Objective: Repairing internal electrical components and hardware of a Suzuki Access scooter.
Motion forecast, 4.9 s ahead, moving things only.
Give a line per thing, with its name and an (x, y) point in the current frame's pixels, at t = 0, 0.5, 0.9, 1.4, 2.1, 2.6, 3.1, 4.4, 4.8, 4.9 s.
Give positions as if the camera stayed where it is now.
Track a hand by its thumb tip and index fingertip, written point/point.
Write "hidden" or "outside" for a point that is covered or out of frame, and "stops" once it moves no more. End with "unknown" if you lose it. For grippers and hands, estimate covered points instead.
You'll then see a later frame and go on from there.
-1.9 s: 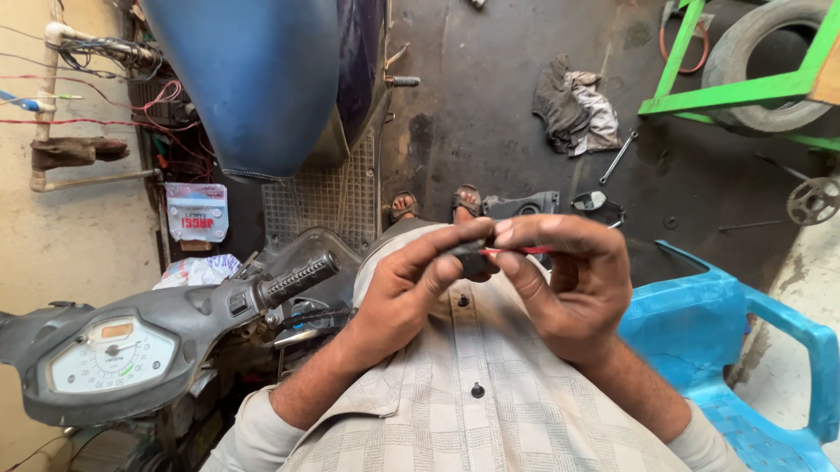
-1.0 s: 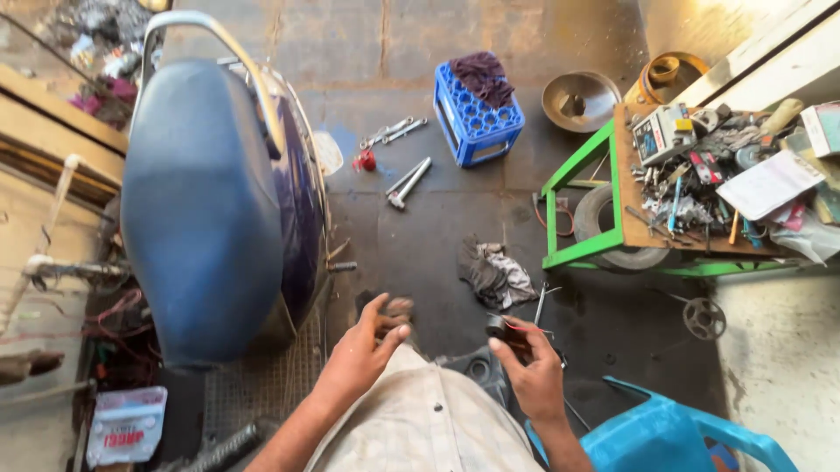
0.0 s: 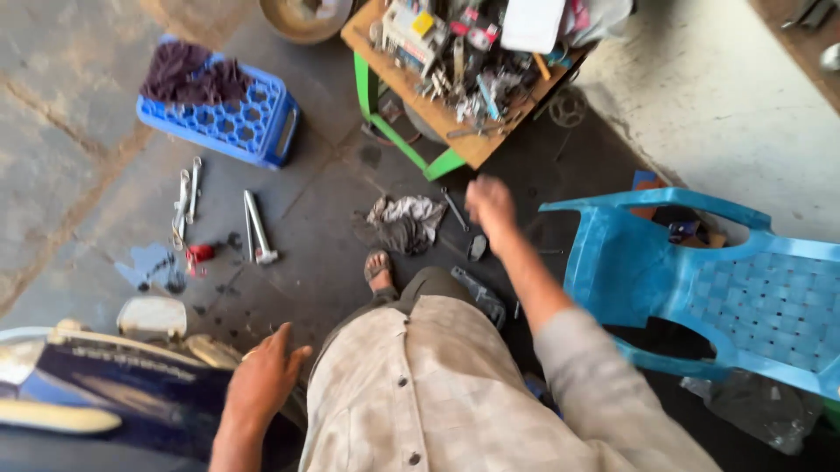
wooden drawer full of small parts: hidden hidden hidden hidden (537, 114) (529, 128) (548, 92) stops
left hand: (306, 350)/(284, 326) (357, 310)/(339, 296) (370, 266)/(367, 274) (374, 227)/(356, 228) (363, 162)/(384, 179) (367, 149)/(383, 168) (365, 147)/(379, 172) (372, 157)/(394, 172) stops
right hand: (469, 187)/(471, 186) (483, 232)/(477, 236) (495, 181)/(494, 194) (523, 110)/(516, 117) (577, 104)/(574, 112) (586, 114)/(585, 128) (516, 110)/(517, 98) (462, 87)/(466, 73) (432, 75)/(433, 65) (441, 55)/(446, 50)

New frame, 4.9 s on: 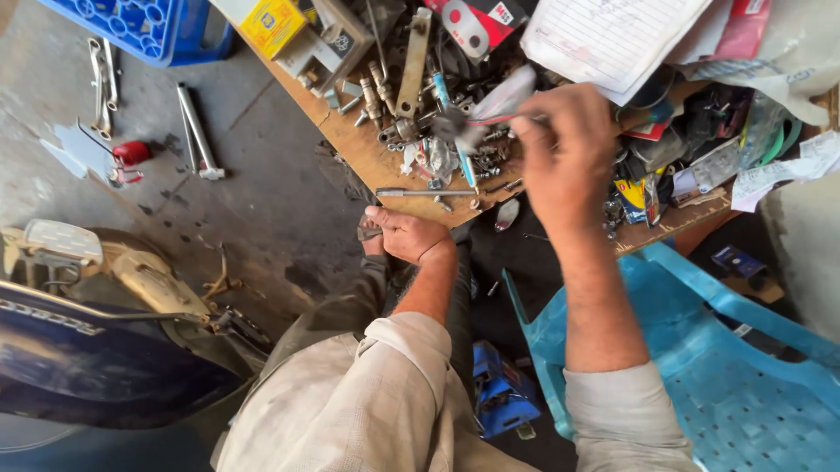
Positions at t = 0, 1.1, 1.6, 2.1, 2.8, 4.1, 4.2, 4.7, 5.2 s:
small black relay with red wire: (449, 125) (487, 106) (487, 106) hidden hidden hidden hidden hidden hidden
light blue pen-like stick: (457, 136) (457, 136) (457, 136) (502, 102) (528, 83) stops
small clear plastic packet: (429, 159) (429, 159) (429, 159) (472, 142) (517, 127) stops
left hand: (367, 206)/(399, 199) (371, 210)/(405, 203) (376, 216)/(410, 210) (384, 211)/(418, 205) (391, 217)/(425, 211) (394, 215)/(428, 208) (394, 215)/(429, 204) (391, 215)/(427, 217) (390, 225)/(425, 217)
right hand: (514, 115)/(526, 112) (484, 186)/(490, 176) (483, 171)/(477, 152) (485, 141)/(496, 140) (448, 171)/(451, 159) (400, 181)/(396, 170) (368, 168)/(370, 154) (347, 143)/(350, 135) (530, 262)/(515, 273)

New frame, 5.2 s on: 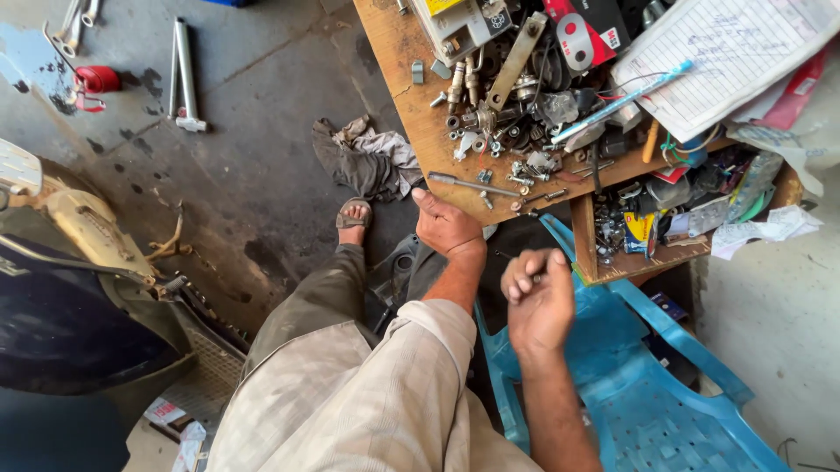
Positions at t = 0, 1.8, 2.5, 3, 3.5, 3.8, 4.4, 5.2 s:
right hand: (553, 261)/(534, 268) (429, 134)/(443, 126) (435, 133)/(438, 114) (438, 137)/(441, 124) (433, 128)/(434, 117) (429, 129)/(431, 121) (420, 141)/(425, 126) outside

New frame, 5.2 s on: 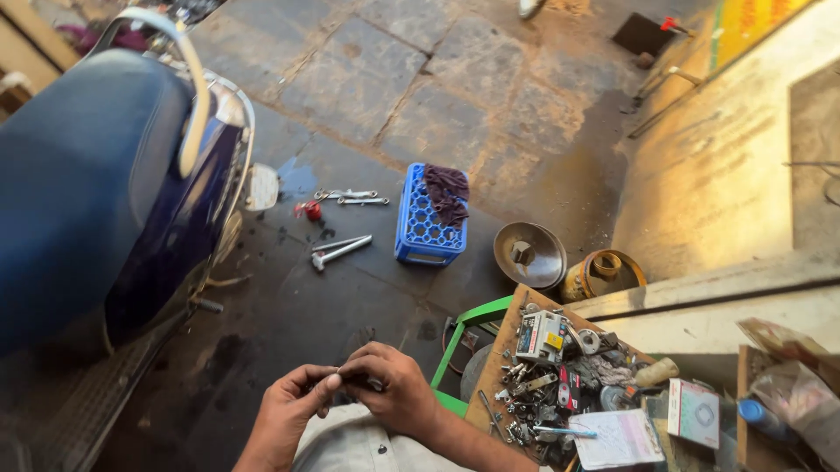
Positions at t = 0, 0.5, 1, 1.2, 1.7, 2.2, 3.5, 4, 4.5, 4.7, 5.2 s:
small silver nut: hidden hidden hidden (229, 369) hidden hidden hidden hidden (260, 321) hidden hidden
left hand: (336, 377)/(341, 377) (299, 350)/(312, 347) (231, 390)/(253, 377) (232, 384)/(242, 371) (146, 423)/(156, 414) outside/(78, 471) (242, 325)/(245, 325) (252, 330)/(260, 333) (256, 329)/(261, 326) (239, 321)/(243, 320) (214, 331)/(217, 331)
right hand: (343, 388)/(345, 370) (331, 363)/(322, 341) (285, 365)/(280, 352) (258, 371)/(250, 364) (5, 456)/outside outside (306, 320)/(313, 274) (242, 322)/(235, 305) (349, 236)/(398, 183) (347, 222)/(347, 190) (492, 406)/(471, 400)

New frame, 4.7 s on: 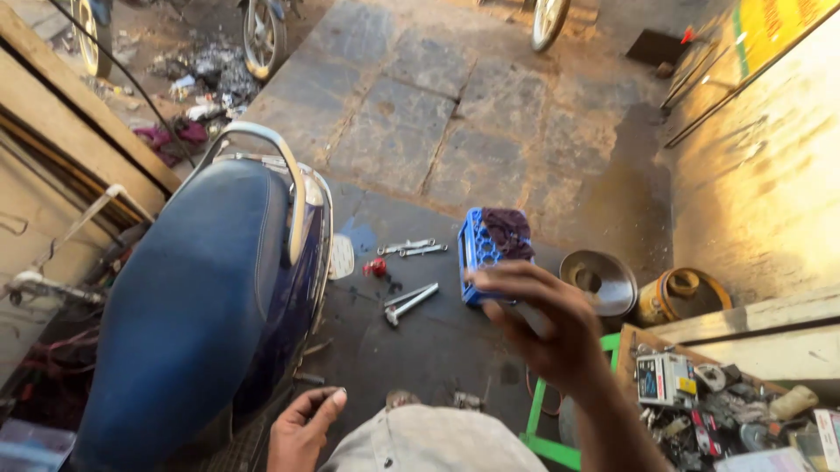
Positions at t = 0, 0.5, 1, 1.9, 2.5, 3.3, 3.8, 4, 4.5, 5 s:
left hand: (342, 397)/(343, 395) (318, 411)/(319, 409) (310, 397)/(305, 393) (343, 400)/(341, 396) (361, 437)/(366, 429) (357, 414)/(365, 409) (363, 405)/(367, 402) (344, 397)/(349, 391) (338, 393)/(355, 385) (336, 396)/(350, 387)
right hand: (484, 306)/(482, 277) outside (495, 321)/(600, 239) (385, 425)/(367, 373) (373, 439)/(367, 426) (376, 417)/(366, 405) (377, 420)/(364, 402) (375, 423)/(368, 401) (365, 419)/(355, 404) (373, 416)/(354, 393)

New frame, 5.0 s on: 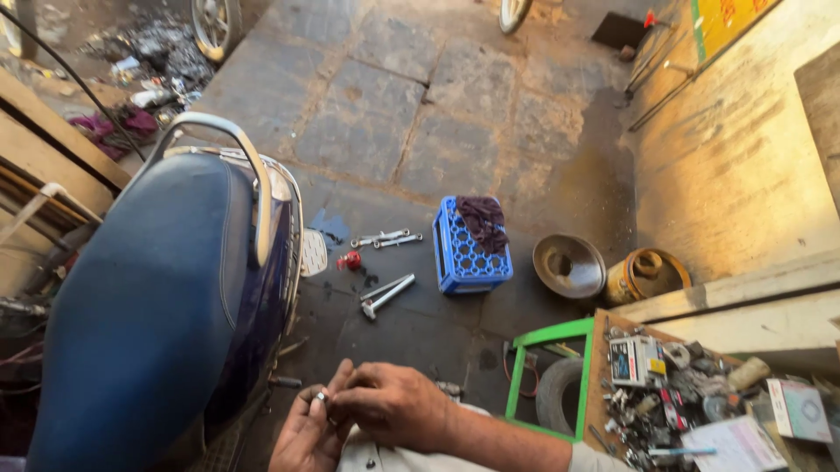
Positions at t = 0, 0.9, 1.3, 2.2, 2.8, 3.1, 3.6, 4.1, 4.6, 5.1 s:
short silver bolt: hidden hidden (369, 395) (376, 389) (366, 393) (364, 396) (361, 396) (367, 400) (367, 412) (365, 401)
small silver nut: (322, 396) (326, 393) (340, 399) (364, 394) (357, 396) stops
left hand: (313, 401)/(328, 391) (317, 397)/(326, 389) (332, 405)/(331, 404) (356, 404)/(358, 394) (349, 403)/(351, 392) (348, 404)/(351, 391) (350, 406)/(350, 388) (354, 411)/(354, 398) (359, 427)/(358, 415) (356, 411)/(353, 395)
right hand: (354, 423)/(334, 400) (349, 402)/(350, 389) (354, 412)/(354, 395) (364, 403)/(368, 384) (366, 402)/(372, 385) (364, 409)/(369, 395) (367, 407)/(375, 396) (375, 408)/(380, 399) (369, 414)/(376, 410) (371, 378)/(374, 419)

